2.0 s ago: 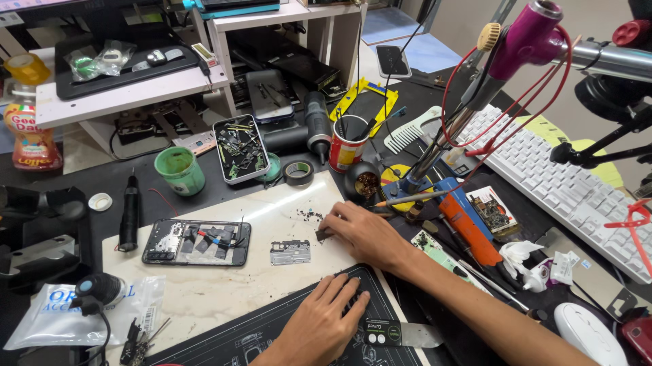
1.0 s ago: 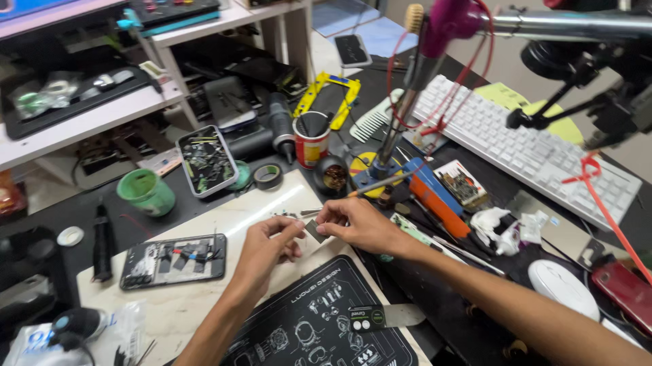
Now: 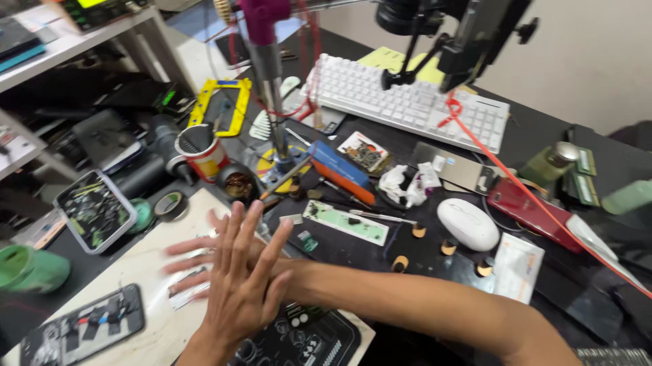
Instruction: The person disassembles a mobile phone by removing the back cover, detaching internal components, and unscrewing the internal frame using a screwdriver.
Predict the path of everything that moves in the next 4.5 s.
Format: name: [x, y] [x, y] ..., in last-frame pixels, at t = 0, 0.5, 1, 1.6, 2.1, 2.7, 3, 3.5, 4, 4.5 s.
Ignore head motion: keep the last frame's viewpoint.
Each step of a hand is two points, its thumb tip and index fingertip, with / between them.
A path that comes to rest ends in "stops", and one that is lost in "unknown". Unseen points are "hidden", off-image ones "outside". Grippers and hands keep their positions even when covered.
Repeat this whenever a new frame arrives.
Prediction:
left hand: [279, 272]/[279, 231] [169, 228]/[180, 194] [169, 232]/[183, 194] [245, 256]/[239, 212] [256, 256]/[250, 210] [264, 261]/[258, 214] [268, 262]/[262, 215] [274, 263]/[268, 216] [305, 291]/[295, 239] [402, 288]/[401, 235]
right hand: [216, 216]/[170, 252] [187, 309]/[164, 220] [207, 238]/[196, 211] [246, 232]/[221, 224] [256, 234]/[228, 225] [259, 246]/[235, 230] [263, 243]/[239, 231] [269, 249]/[248, 230] [294, 235]/[251, 243] [472, 350]/[452, 318]

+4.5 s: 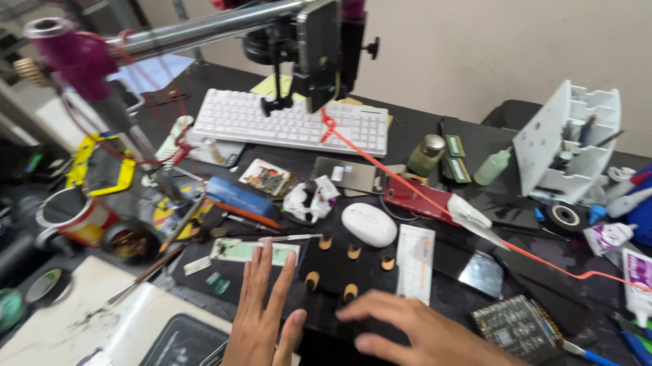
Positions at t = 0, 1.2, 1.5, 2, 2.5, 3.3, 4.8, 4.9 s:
black phone screen panel: [545, 293] [545, 293] [540, 255] [543, 255] [541, 262] [549, 265] stops
phone with clamps attached: [348, 272] [348, 272] [348, 272] [347, 273] [346, 280] [357, 288] [458, 258] [460, 260]
black smartphone: [469, 267] [469, 267] [469, 267] [469, 267] [469, 267] [468, 265] [590, 327] [561, 314]
left hand: [300, 308]/[288, 257] [359, 303]/[378, 256] [359, 301]/[379, 252] [355, 307]/[377, 258] [357, 314]/[378, 262] [365, 322]/[387, 272] [490, 271]/[478, 228] [490, 274]/[480, 234]
right hand: [365, 348]/[350, 322] [519, 289]/[538, 243] [542, 267]/[541, 242] [568, 254]/[564, 237] [569, 288]/[561, 263] [470, 291]/[475, 226] [585, 357]/[619, 294] [563, 355]/[591, 288]

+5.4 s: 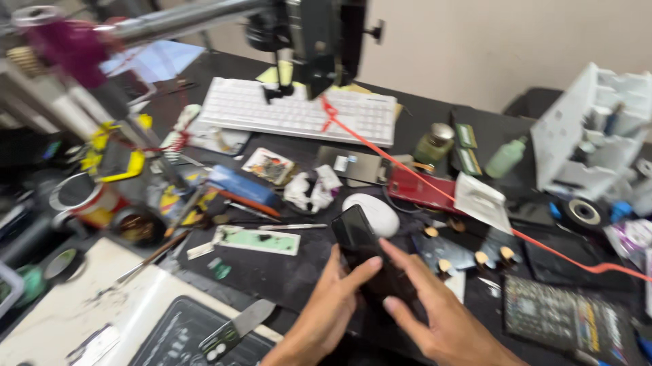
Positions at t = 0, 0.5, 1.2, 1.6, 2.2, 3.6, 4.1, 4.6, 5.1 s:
black smartphone: [372, 259] [276, 270] [246, 290] [248, 297] [255, 295] [270, 299] [272, 303] [277, 307] [276, 300]
left hand: [373, 268]/[367, 242] [262, 306]/[254, 241] [239, 272]/[212, 248] [251, 280]/[234, 260] [257, 277]/[236, 258] [265, 282]/[245, 254] [270, 284]/[253, 255] [278, 290]/[260, 259] [289, 301]/[253, 256]
right hand: [389, 303]/[387, 243] [303, 275]/[294, 248] [278, 347]/[269, 303] [280, 340]/[265, 295] [287, 335]/[271, 296] [291, 304]/[291, 310] [284, 295]/[277, 253] [288, 287]/[274, 244] [294, 281]/[282, 247]

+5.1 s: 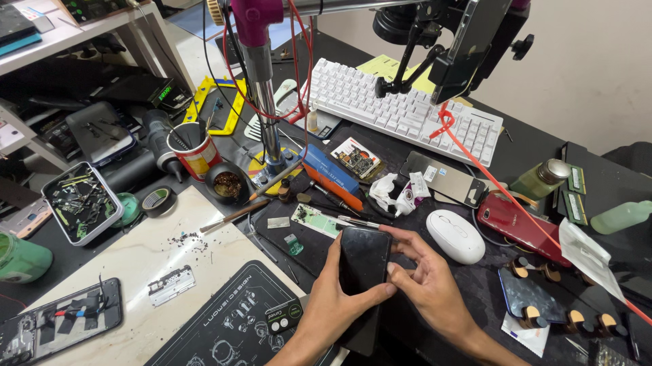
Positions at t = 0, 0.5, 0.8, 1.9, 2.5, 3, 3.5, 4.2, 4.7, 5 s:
black smartphone: [362, 280] [361, 269] [356, 263] [345, 281] [338, 295] [337, 300] [337, 302] [341, 285] [335, 289] [331, 291]
left hand: [391, 288]/[353, 231] [378, 299]/[345, 224] [371, 292]/[352, 212] [356, 319]/[358, 245] [357, 326]/[359, 255] [353, 341]/[363, 262] [348, 347]/[371, 278] [358, 323]/[365, 253] [351, 327]/[364, 254] [349, 329]/[369, 235]
right hand: [389, 268]/[382, 230] [403, 250]/[388, 239] [401, 262]/[388, 242] [388, 267]/[373, 254] [384, 270]/[374, 269] [390, 275]/[380, 276] [394, 288]/[393, 293] [394, 264]/[398, 277] [392, 276]/[376, 266] [389, 278]/[369, 265]

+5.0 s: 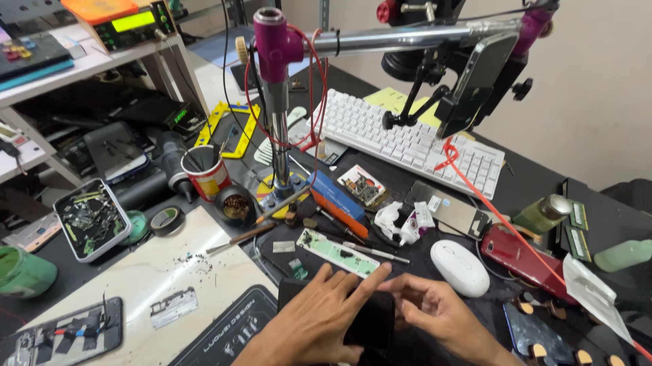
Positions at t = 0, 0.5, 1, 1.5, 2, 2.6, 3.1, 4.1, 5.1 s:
black smartphone: [341, 315] [363, 264] [330, 275] [349, 290] [363, 309] [360, 312] [359, 315] [363, 313] [383, 314]
left hand: [357, 355]/[381, 261] [354, 264]/[297, 223] [336, 258]/[291, 232] [368, 277]/[326, 227] [360, 276]/[352, 259] [360, 281]/[349, 263] [361, 283]/[349, 263] [368, 283]/[357, 262] [406, 346]/[366, 291]
right hand: [399, 305]/[379, 290] [423, 289]/[416, 269] [383, 318]/[375, 300] [388, 341]/[372, 306] [385, 331]/[389, 328] [382, 329]/[377, 320] [382, 325]/[382, 327] [386, 312]/[386, 326] [408, 283]/[394, 275]

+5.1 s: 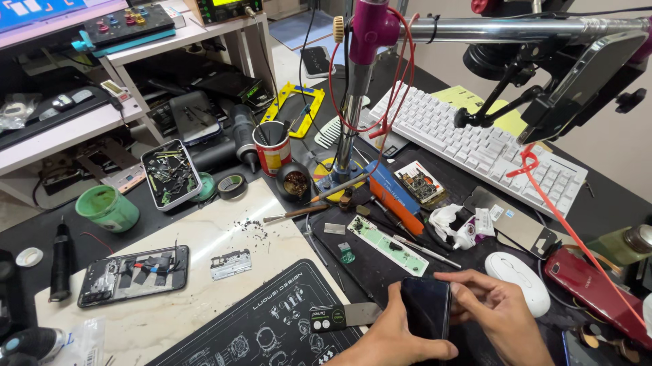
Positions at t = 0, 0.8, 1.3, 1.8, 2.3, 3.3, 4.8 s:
black smartphone: [425, 315] [403, 283] [417, 283] [413, 294] [426, 302] [360, 235] [351, 317]
black phone back cover: hidden hidden hidden [437, 302] [456, 310] [495, 341] [472, 344]
precision screwdriver: [389, 216] hidden hidden hidden hidden hidden [409, 258]
left hand: [449, 351]/[409, 289] [420, 277]/[376, 214] [433, 306]/[396, 218] [436, 320]/[402, 230] [443, 326]/[435, 268] [367, 223]/[388, 221] [360, 321]/[361, 289]
right hand: [457, 291]/[441, 280] [429, 346]/[413, 283] [433, 347]/[420, 287] [443, 345]/[429, 294] [457, 317]/[449, 273] [485, 302]/[474, 284] [429, 282]/[430, 260]

